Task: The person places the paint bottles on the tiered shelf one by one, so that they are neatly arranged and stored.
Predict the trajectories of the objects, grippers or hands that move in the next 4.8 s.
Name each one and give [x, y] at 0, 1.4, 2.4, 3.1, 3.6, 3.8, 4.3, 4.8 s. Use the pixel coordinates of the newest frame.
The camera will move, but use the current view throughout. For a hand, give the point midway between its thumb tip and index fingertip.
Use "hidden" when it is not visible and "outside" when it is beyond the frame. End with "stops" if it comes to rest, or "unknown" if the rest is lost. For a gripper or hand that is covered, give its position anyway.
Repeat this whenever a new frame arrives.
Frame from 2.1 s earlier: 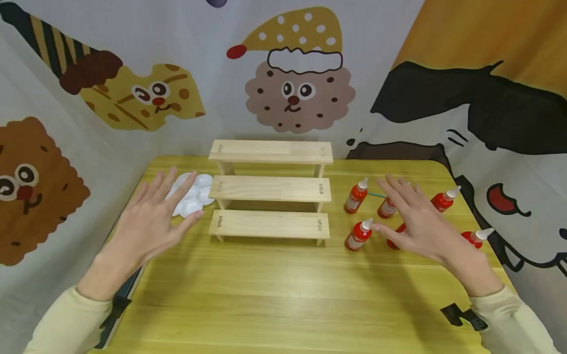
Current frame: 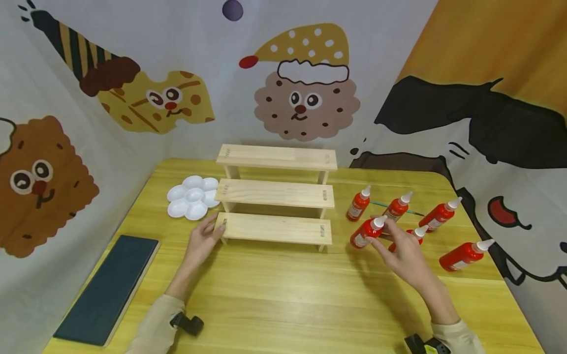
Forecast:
red paint bottle: [367, 232] [328, 169] [262, 139] [237, 139] stops
right hand: [372, 233] [333, 161] [261, 130] [232, 129] [239, 126] [248, 124] [295, 119] [354, 130]

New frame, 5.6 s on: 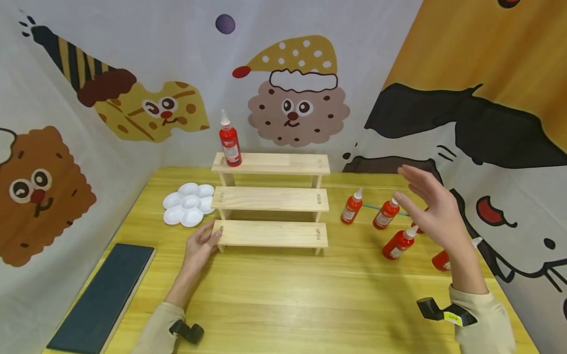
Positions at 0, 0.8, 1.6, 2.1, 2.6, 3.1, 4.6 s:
red paint bottle: [399, 244] [399, 244] [398, 242] [393, 226] [378, 209] [349, 190] [278, 146]
right hand: [400, 183] [412, 232] [402, 238] [400, 223] [387, 203] [357, 184] [276, 135]

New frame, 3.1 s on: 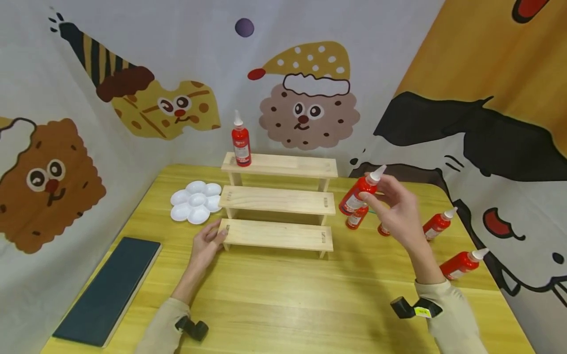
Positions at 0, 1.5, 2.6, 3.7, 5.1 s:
red paint bottle: [359, 194] [288, 148] [281, 148] stops
right hand: [366, 188] [287, 137] [307, 129] [449, 158] [480, 254]

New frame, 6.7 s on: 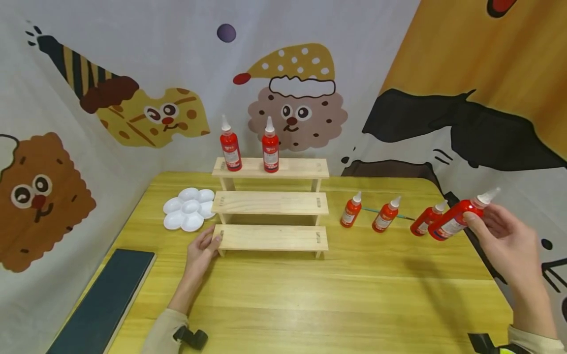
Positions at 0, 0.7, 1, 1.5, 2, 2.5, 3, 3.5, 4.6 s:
red paint bottle: [455, 220] [410, 185] [390, 170] [353, 157] [318, 151] [308, 150] stops
right hand: [476, 208] [423, 173] [401, 158] [361, 144] [321, 139] [310, 138] [334, 141] [357, 167] [356, 205]

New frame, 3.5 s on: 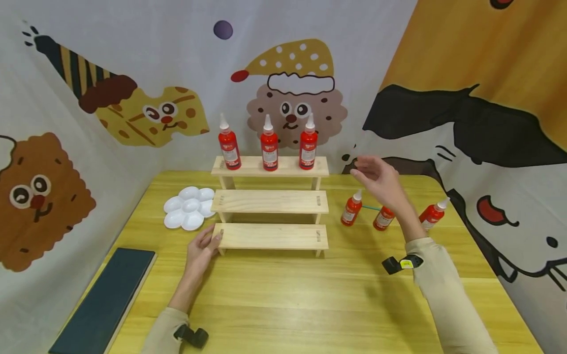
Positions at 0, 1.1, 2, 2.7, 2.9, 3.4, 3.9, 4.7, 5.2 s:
orange-red paint bottle: [351, 209] [352, 209] [352, 199] [343, 181] [330, 179] [290, 179] [256, 184] [229, 186] [228, 186]
right hand: [356, 165] [356, 204] [356, 191] [345, 174] [332, 172] [290, 171] [254, 175] [224, 176] [234, 174]

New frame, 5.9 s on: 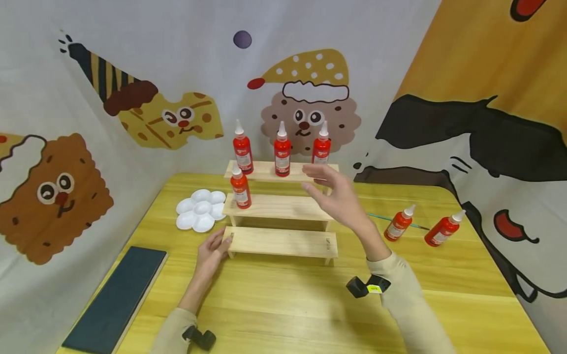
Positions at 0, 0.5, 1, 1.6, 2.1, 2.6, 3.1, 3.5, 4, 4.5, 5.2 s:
orange-red paint bottle: [399, 224] [399, 224] [399, 224] [399, 224] [399, 225] [396, 215] [384, 205] [360, 200] [325, 198] [293, 193] [275, 191]
right hand: [306, 177] [366, 177] [415, 184] [413, 214] [406, 216] [405, 203] [393, 191] [367, 185] [331, 188] [296, 182] [276, 180]

